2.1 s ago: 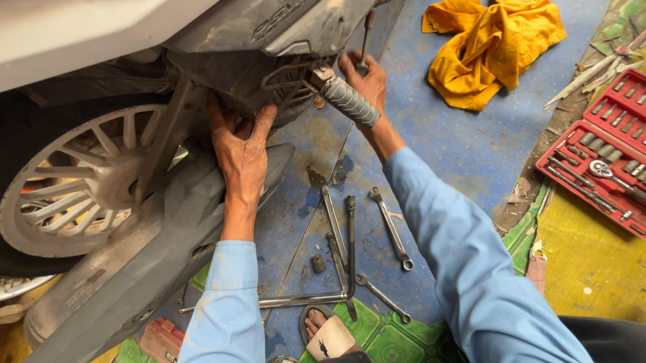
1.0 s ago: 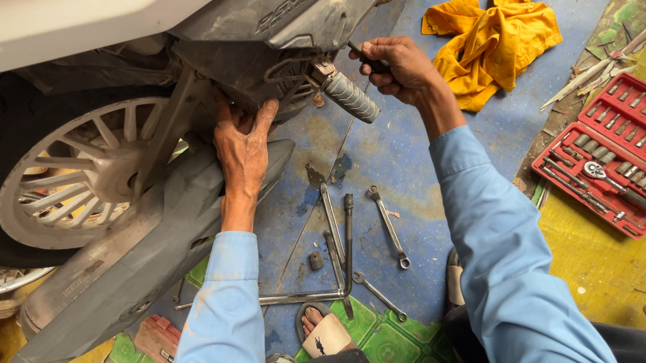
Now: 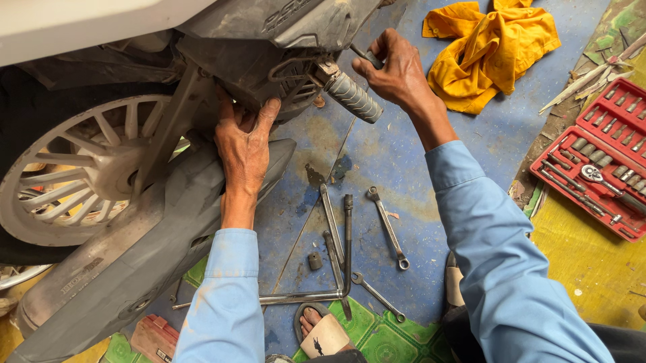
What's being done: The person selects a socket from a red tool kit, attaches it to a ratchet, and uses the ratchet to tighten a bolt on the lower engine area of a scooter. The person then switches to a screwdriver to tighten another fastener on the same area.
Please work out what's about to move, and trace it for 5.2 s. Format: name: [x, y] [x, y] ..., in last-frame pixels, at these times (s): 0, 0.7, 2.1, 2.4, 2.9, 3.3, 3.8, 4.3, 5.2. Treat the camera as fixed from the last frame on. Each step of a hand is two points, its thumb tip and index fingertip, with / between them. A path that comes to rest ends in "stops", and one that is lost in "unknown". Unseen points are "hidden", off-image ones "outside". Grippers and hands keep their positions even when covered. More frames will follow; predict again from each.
socket screwdriver with black handle: [369, 59] [367, 59] [368, 59] [368, 60] [380, 65] [386, 65] [363, 53] [362, 56] [319, 158]
right hand: [355, 59]/[376, 54] [362, 63]/[376, 62] [362, 62]/[372, 51] [359, 67]/[375, 54] [375, 71]/[381, 64] [366, 51]/[360, 57] [349, 28]/[336, 31] [348, 30]/[337, 31] [313, 165]/[314, 149]

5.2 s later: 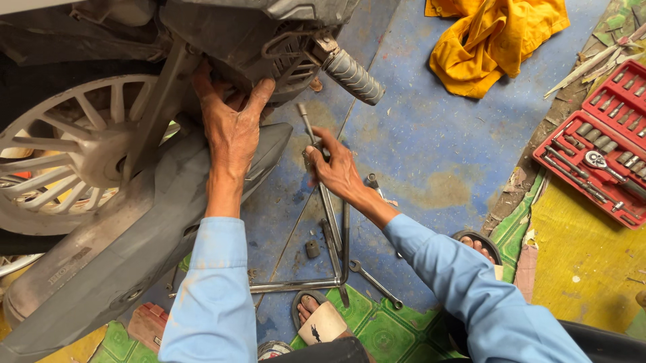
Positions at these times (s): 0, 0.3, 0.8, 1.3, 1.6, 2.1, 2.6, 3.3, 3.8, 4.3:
socket screwdriver with black handle: [316, 144] [310, 139] [308, 129] [304, 122] [302, 122] [302, 120] [305, 121] [317, 122] stops
left hand: [273, 86]/[206, 55] [274, 83]/[210, 54] [276, 85]/[224, 55] [274, 85]/[219, 62] [275, 84]/[221, 60] [275, 85]/[217, 61] [301, 115]/[314, 113] [312, 106]/[325, 111] [312, 112]/[321, 110] [315, 112]/[325, 115]
right hand: [310, 151]/[311, 134] [306, 149]/[305, 128] [301, 134]/[298, 118] [304, 109]/[293, 117] [304, 110]/[293, 118] [289, 120]/[291, 111] [315, 100]/[318, 92] [325, 127]/[329, 135] [329, 124]/[332, 139] [320, 138]/[333, 126]

